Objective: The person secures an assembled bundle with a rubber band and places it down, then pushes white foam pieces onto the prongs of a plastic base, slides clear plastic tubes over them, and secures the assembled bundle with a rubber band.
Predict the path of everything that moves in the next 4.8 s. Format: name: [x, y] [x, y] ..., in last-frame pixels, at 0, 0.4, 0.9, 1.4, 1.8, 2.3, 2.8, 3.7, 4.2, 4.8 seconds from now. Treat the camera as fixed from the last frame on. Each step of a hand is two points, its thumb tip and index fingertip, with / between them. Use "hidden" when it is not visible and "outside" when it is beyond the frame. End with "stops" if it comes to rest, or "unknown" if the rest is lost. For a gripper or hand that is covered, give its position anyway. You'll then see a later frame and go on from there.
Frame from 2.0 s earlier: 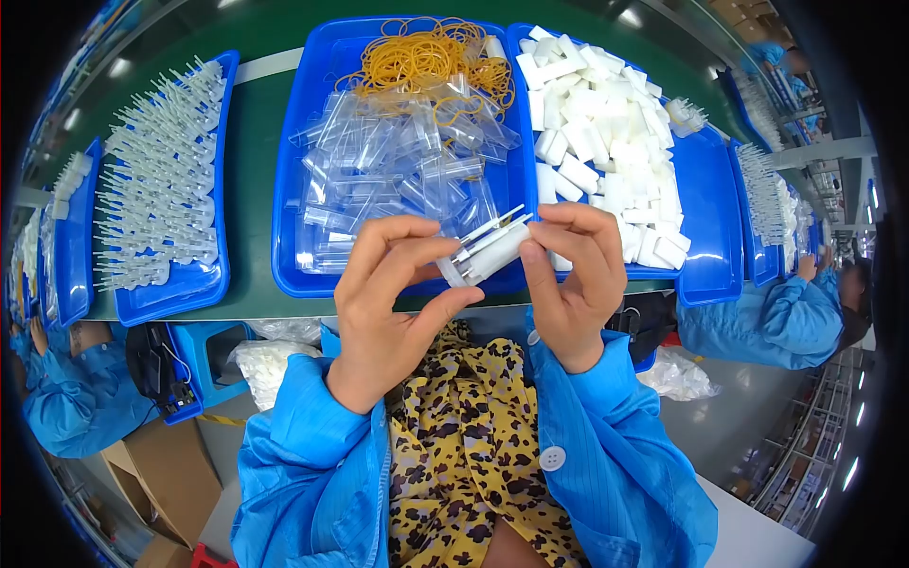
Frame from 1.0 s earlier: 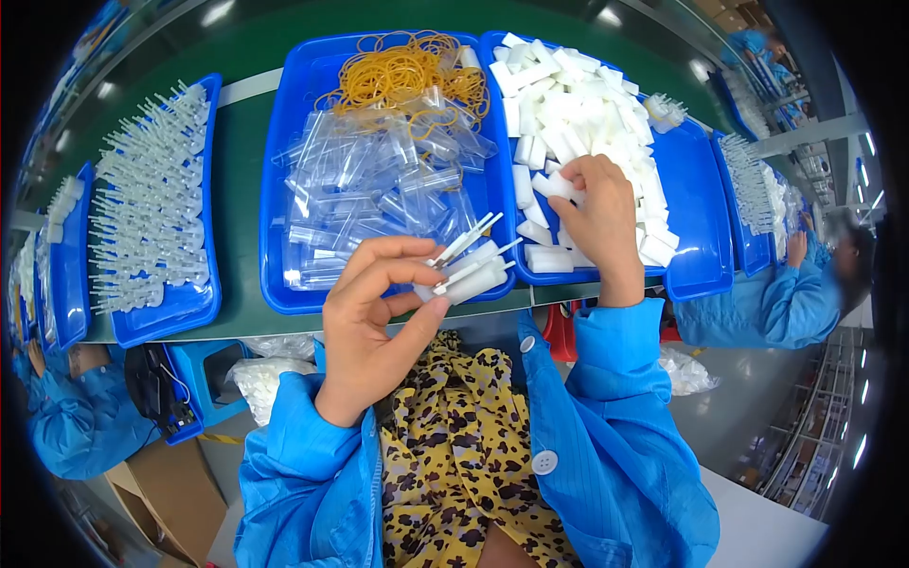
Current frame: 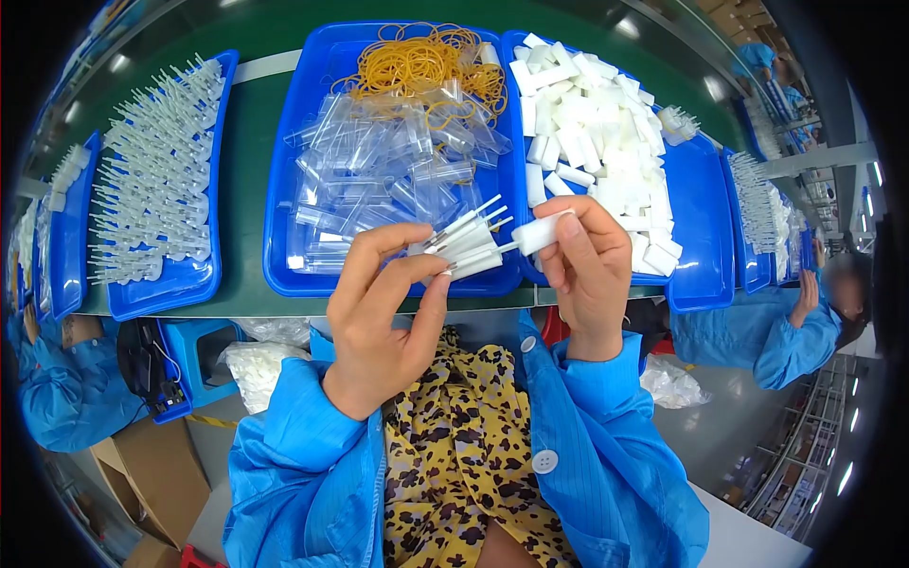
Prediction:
white pronged plastic base: [457, 248] [454, 252] [470, 263] [468, 264] [474, 269] [442, 283] [441, 267] [448, 257] [462, 253] [470, 257]
white foam piece: [541, 233] [520, 247] [485, 261] [480, 273] [485, 282] hidden hidden hidden hidden hidden
white foam piece: hidden hidden hidden hidden [586, 171] [547, 238] [533, 241] [479, 258] [470, 256] hidden
left hand: [437, 278]/[438, 262] [438, 283]/[442, 267] [461, 297]/[446, 261] [463, 303]/[451, 275] [447, 292]/[451, 282] [427, 293]/[424, 282] [420, 289]/[421, 277] [427, 280]/[433, 267] [437, 295]/[442, 241] [445, 293]/[455, 256]
right hand: [571, 211]/[543, 205] [544, 227]/[519, 214] [516, 258]/[513, 231] [577, 164]/[590, 144] [567, 176]/[576, 166] [575, 223]/[568, 214] [556, 221]/[553, 214] [503, 259]/[511, 244] [496, 268]/[495, 250] [646, 212]/[646, 185]

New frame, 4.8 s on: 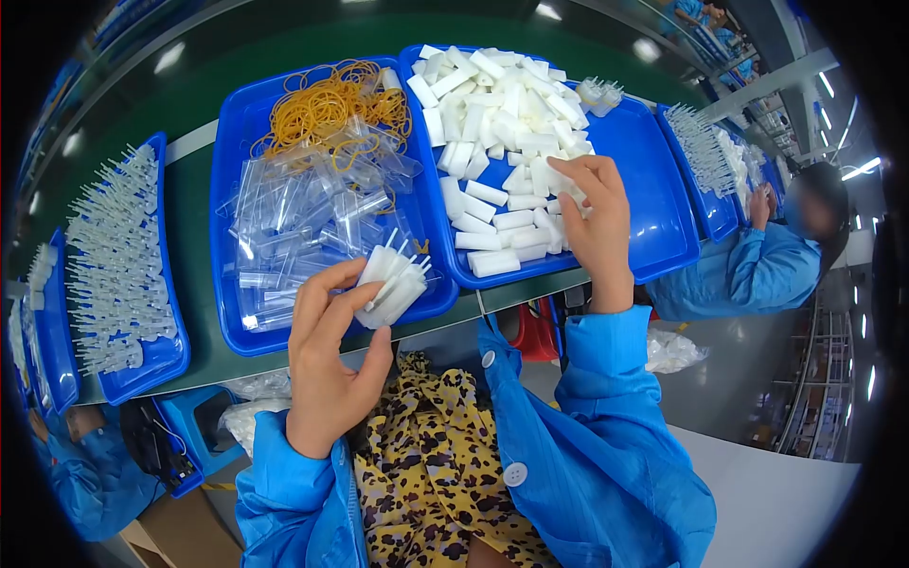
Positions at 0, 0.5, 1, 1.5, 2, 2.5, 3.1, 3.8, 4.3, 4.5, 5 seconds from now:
white pronged plastic base: [389, 287] [378, 293] [368, 284] [372, 290] [385, 285] [381, 297] [427, 340] [273, 360] [295, 338] [301, 336] [297, 351]
white foam piece: hidden [572, 185] [458, 256] [435, 273] [410, 286] [385, 295] hidden hidden hidden hidden hidden
clear plastic tube: hidden hidden hidden hidden hidden hidden hidden [256, 243] [351, 327] [345, 346] [349, 320]
left hand: [376, 325]/[373, 290] [352, 316]/[355, 302] [356, 315]/[356, 294] [364, 319]/[364, 299] [381, 331]/[373, 292] [384, 338]/[366, 273] [399, 365]/[394, 318] [291, 388]/[253, 357] [311, 366]/[283, 332] [319, 359]/[290, 330] [305, 361]/[284, 340]
right hand: [572, 193]/[563, 167] [568, 170]/[560, 156] [485, 224]/[466, 220] [462, 236]/[449, 239] [428, 266]/[439, 259] [391, 316]/[386, 280] [362, 372]/[343, 317] [300, 256]/[275, 230] [368, 340]/[342, 298] [365, 352]/[330, 319] [379, 311]/[344, 301]

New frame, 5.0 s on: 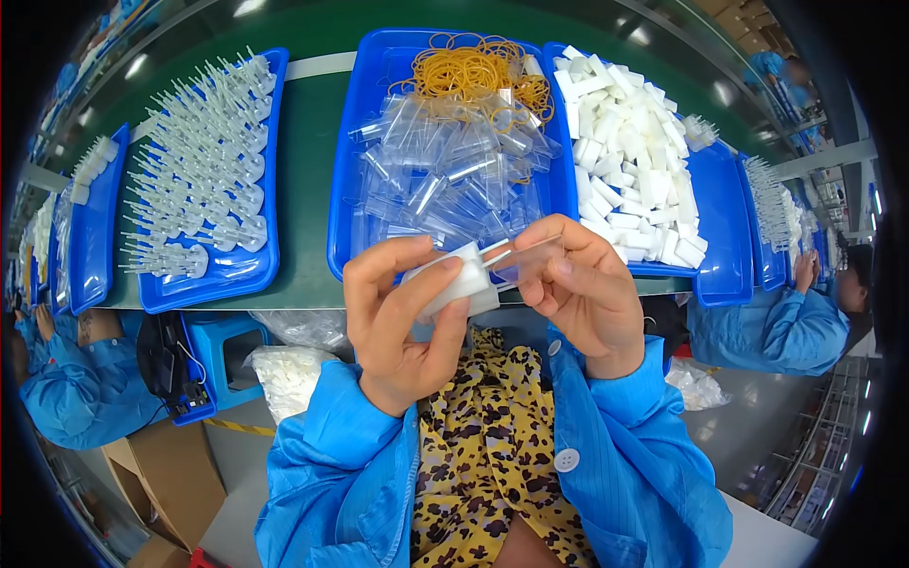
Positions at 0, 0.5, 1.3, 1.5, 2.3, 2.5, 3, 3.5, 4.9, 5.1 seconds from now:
white pronged plastic base: [457, 281] [462, 277] [464, 279] [462, 279] [456, 282] [457, 280] [487, 268] [490, 270] [433, 245] [414, 246]
clear plastic tube: [527, 261] [531, 258] [556, 252] [545, 265] [519, 277] [512, 264] [522, 228] [512, 242] [428, 223] [407, 219]
left hand: [455, 295]/[455, 265] [460, 286]/[453, 253] [485, 302]/[472, 264] [485, 302]/[473, 267] [481, 306]/[473, 275] [481, 307]/[471, 281] [491, 297]/[488, 265] [508, 313]/[478, 274] [426, 275]/[385, 241] [374, 270]/[384, 249]
right hand: [563, 258]/[524, 242] [568, 250]/[531, 233] [587, 251]/[574, 220] [570, 269]/[568, 233] [534, 282]/[549, 248] [528, 267]/[529, 236] [462, 306]/[545, 183] [473, 308]/[527, 198] [534, 227]/[531, 201] [538, 215]/[533, 188]

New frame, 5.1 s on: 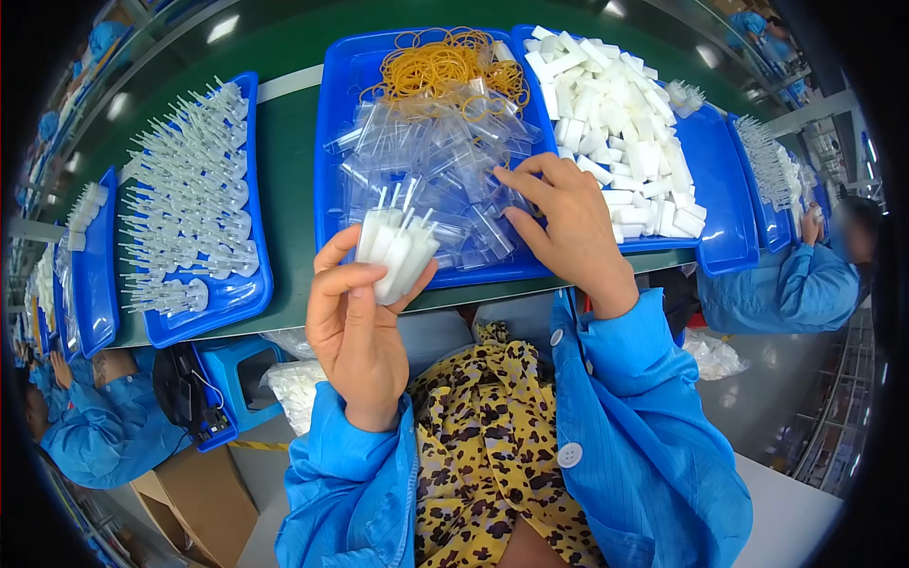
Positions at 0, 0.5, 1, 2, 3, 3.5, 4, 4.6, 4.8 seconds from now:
white pronged plastic base: [393, 254] [411, 258] [420, 264] [437, 270] [429, 273] [463, 264] [450, 271] [393, 253] [402, 254]
clear plastic tube: [384, 227] [400, 228] [406, 233] [435, 242] hidden hidden hidden hidden hidden
clear plastic tube: [511, 195] [521, 194] [539, 221] [530, 253] [507, 253] [487, 231] [462, 264] [414, 251] [422, 254]
left hand: [357, 282]/[364, 261] [430, 288]/[399, 238] [437, 294]/[412, 250] [460, 302]/[439, 259] [457, 303]/[457, 270] [471, 296]/[451, 262] [474, 308]/[422, 256] [398, 286]/[343, 238] [399, 285]/[358, 238]
right hand: [523, 204]/[514, 176] [510, 212]/[517, 181] [552, 239]/[527, 190] [536, 260]/[529, 216] [493, 273]/[499, 214] [442, 308]/[499, 181] [462, 289]/[479, 224] [535, 207]/[523, 187] [499, 193]/[505, 175]

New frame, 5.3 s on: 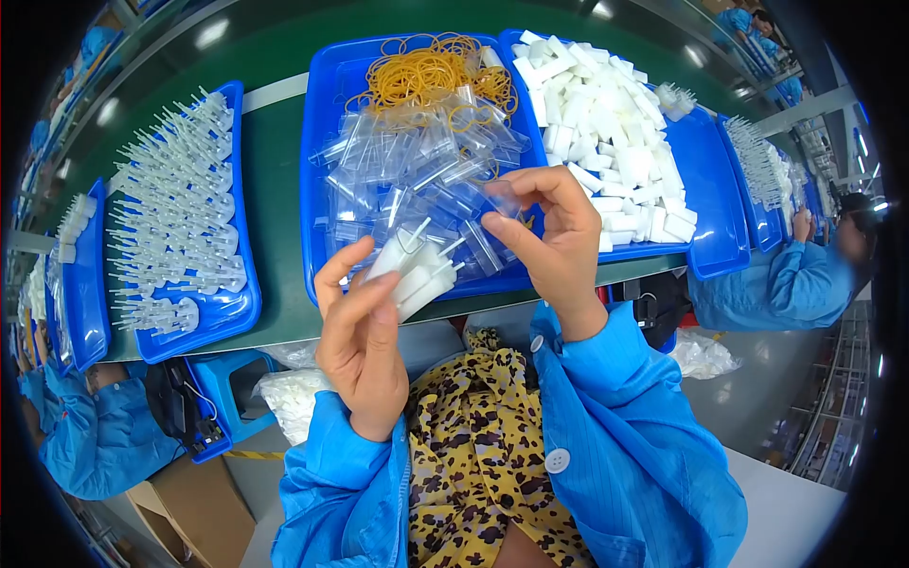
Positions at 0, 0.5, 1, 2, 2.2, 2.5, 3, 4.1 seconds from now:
white pronged plastic base: [411, 273] [423, 280] [420, 283] [426, 292] [423, 289] [419, 293] [415, 296] [446, 278]
clear plastic tube: [498, 200] [543, 232] [502, 310] [509, 316] [556, 271] [504, 291] [484, 303] [472, 252]
left hand: [384, 301]/[389, 274] [414, 319]/[421, 280] [444, 312]/[425, 282] [445, 320]/[414, 297] [447, 315]/[413, 298] [449, 320]/[418, 302] [450, 322]/[421, 301] [440, 316]/[412, 284]
right hand: [487, 218]/[505, 188] [533, 254]/[535, 214] [502, 310]/[488, 258] [502, 327]/[491, 286] [561, 275]/[569, 228] [502, 301]/[509, 253] [472, 326]/[492, 276] [431, 326]/[487, 182]

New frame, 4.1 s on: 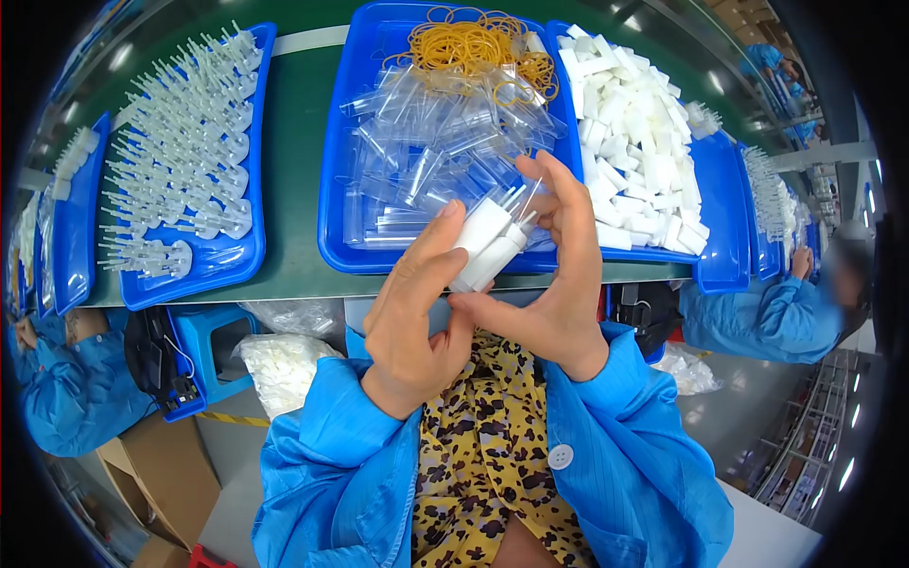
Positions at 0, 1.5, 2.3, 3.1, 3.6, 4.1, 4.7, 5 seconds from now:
white pronged plastic base: [484, 246] [479, 239] [465, 241] [433, 232] [473, 247] [446, 249] [457, 250] [456, 249]
clear plastic tube: [517, 222] [493, 233] [480, 237] hidden hidden hidden hidden hidden
clear plastic tube: hidden hidden hidden [545, 207] [557, 279] [547, 290] [559, 256] [544, 263]
left hand: [466, 286]/[452, 245] [482, 285]/[444, 220] [480, 289]/[421, 218] [449, 270]/[419, 214] [480, 284]/[454, 227] [456, 279]/[443, 234] [471, 283]/[459, 258] [473, 281]/[456, 244]
right hand: [459, 295]/[544, 154] [460, 282]/[524, 200] [523, 227]/[545, 168] [529, 221]/[545, 177] [507, 292]/[510, 205] [504, 298]/[505, 250] [573, 259]/[566, 218] [545, 274]/[553, 231]

